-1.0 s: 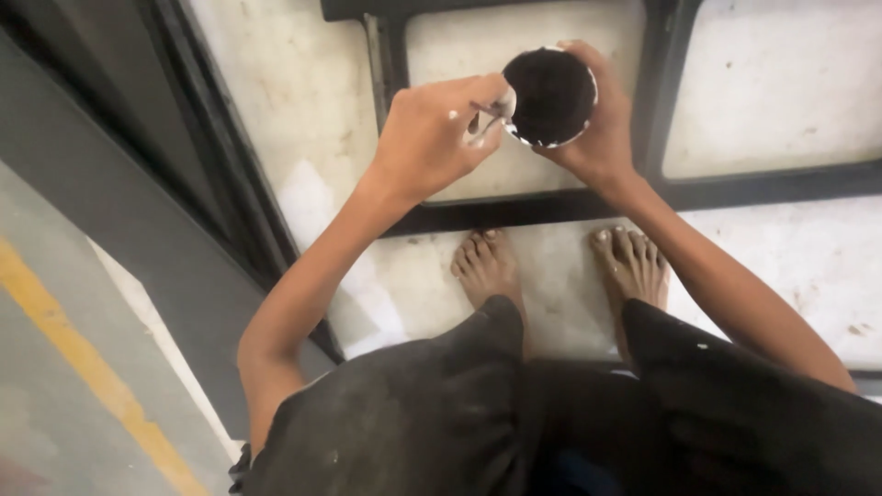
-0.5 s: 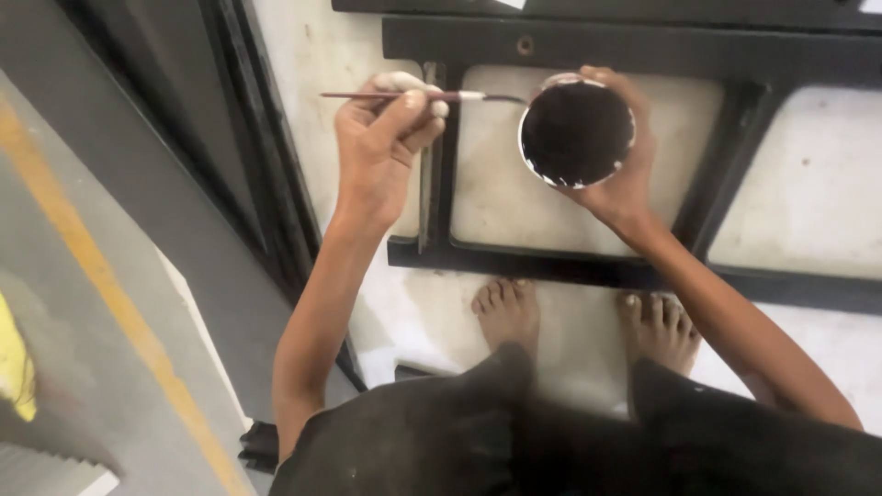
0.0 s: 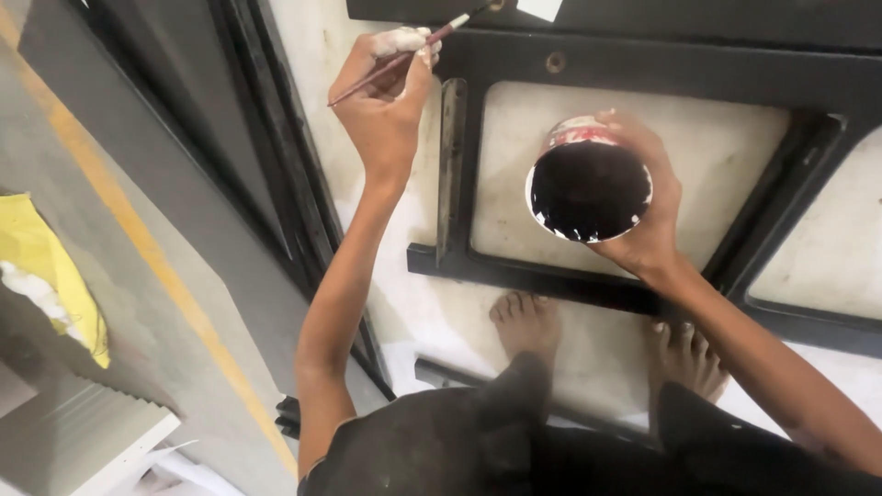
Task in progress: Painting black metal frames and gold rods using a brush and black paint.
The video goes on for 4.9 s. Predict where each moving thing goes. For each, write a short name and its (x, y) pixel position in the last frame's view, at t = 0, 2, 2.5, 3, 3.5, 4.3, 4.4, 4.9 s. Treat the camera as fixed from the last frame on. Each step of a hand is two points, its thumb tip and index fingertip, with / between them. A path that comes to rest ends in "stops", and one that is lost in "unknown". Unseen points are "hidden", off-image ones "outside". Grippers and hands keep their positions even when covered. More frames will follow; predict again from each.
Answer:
red can of black paint: (588, 182) (575, 184) (574, 185) (575, 185) (574, 183) (561, 181) (564, 182) (570, 184)
thin maroon paintbrush: (413, 51) hidden hidden (455, 8) (520, 192) (438, 155) (437, 129) (473, 108)
right hand: (555, 214)/(611, 128) (546, 214)/(601, 130) (545, 213)/(600, 130) (545, 212)/(600, 130) (545, 198)/(598, 129) (540, 201)/(589, 128) (541, 200)/(590, 128) (546, 204)/(597, 129)

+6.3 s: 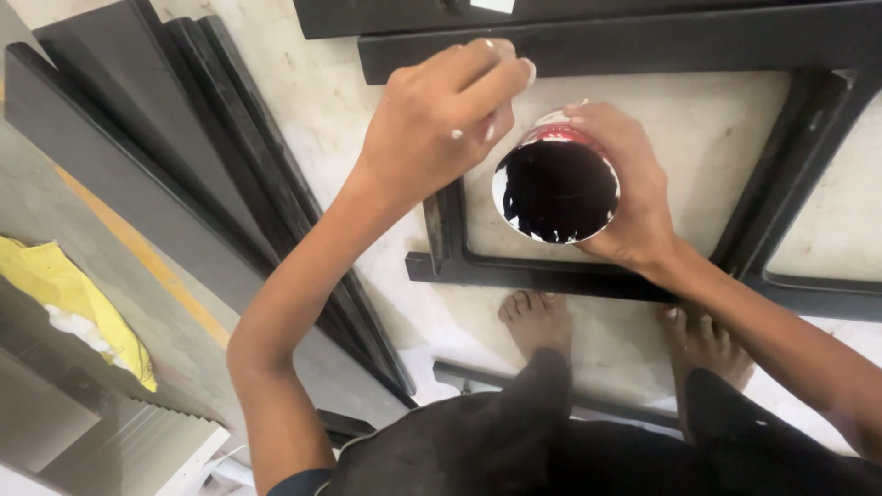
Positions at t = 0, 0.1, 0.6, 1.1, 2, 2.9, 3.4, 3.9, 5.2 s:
red can of black paint: (555, 182) (554, 181) (556, 181) (553, 182) (600, 220) (772, 282) (854, 274) hidden hidden
thin maroon paintbrush: (499, 103) (501, 109) (510, 114) (502, 65) (462, 102) (754, 315) hidden hidden hidden
left hand: (491, 90)/(516, 74) (495, 100)/(520, 84) (501, 127)/(524, 115) (499, 81)/(517, 52) (501, 139)/(503, 109) (857, 453)/(848, 346) unknown
right hand: (534, 203)/(573, 119) (534, 202)/(571, 119) (542, 197)/(574, 120) (539, 209)/(574, 120) (577, 261)/(624, 164) (696, 331)/(833, 210) (832, 109)/outside unknown

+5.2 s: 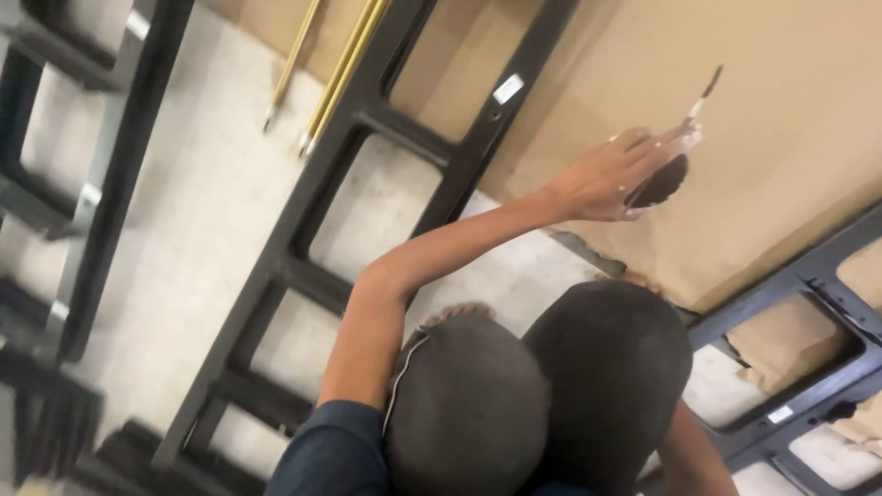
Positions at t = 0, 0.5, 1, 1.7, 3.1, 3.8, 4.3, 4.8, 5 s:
red can of black paint: (656, 179) (635, 190) stops
thin maroon paintbrush: (685, 127) (659, 149) (545, 269) (560, 292) (624, 368) (659, 385) (647, 349) (601, 314) (593, 308)
bunch of gold rods: (331, 62) (331, 62) (331, 62) (331, 62) (594, 57) (656, 74) (623, 128) stops
left hand: (641, 217)/(692, 136) (616, 241)/(655, 167) (521, 344)/(550, 266) (336, 68)/(309, 33) (596, 85)/(588, 82) (649, 76)/(649, 51) (425, 276)/(391, 252) (366, 313)/(335, 298) (328, 293)/(295, 293)
right hand: (610, 308)/(616, 277) (602, 296)/(611, 281) (526, 296)/(517, 276) (521, 314)/(512, 310) (582, 375)/(573, 366) (616, 387)/(609, 378) (603, 354)/(595, 346) (562, 328)/(552, 322) (557, 325)/(548, 319)

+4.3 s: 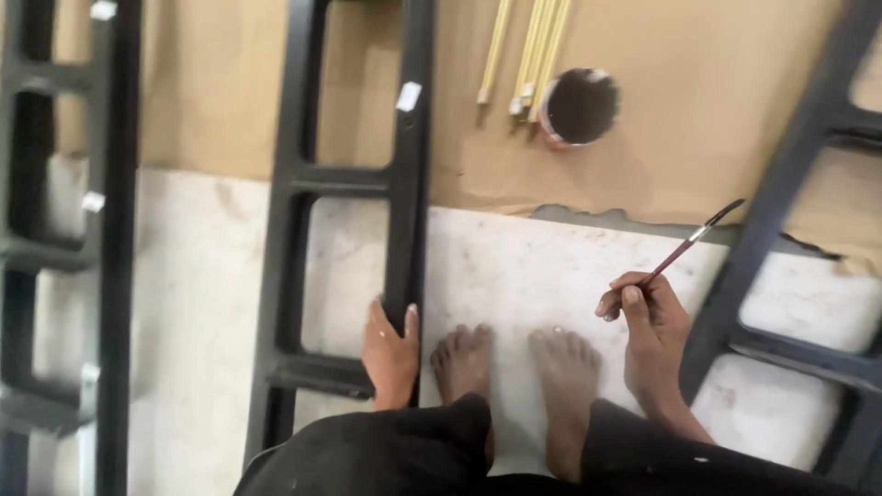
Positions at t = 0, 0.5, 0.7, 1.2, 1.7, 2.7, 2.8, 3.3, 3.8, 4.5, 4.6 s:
thin maroon paintbrush: (673, 258) (594, 240) (583, 240) (580, 237) (589, 237) (618, 255) (614, 259) (630, 260) (625, 254) (582, 251) (594, 252)
black metal frame with white labels: (342, 248) (342, 248) (342, 248) (338, 267) (271, 257) (190, 228) stops
plain black metal frame: hidden hidden hidden hidden (350, 281) (341, 283) (337, 286) (280, 282) (302, 265) (333, 265) (330, 262)
left hand: (412, 308)/(368, 298) (361, 373)/(322, 368) (316, 368)/(284, 384) (314, 369)/(311, 370) (231, 348)/(207, 352) (428, 310)/(395, 290) (418, 314)/(389, 288) (255, 294)/(260, 291) (253, 259)/(244, 263) (263, 259)/(244, 250) (268, 266)/(254, 260)
right hand: (627, 289)/(614, 286) (562, 280)/(549, 280) (556, 280)/(544, 280) (553, 278)/(544, 280) (562, 276)/(553, 277) (583, 291)/(572, 288) (579, 293)/(568, 289) (588, 296)/(577, 292) (585, 291)/(576, 287) (548, 286)/(542, 282) (555, 287)/(548, 282)

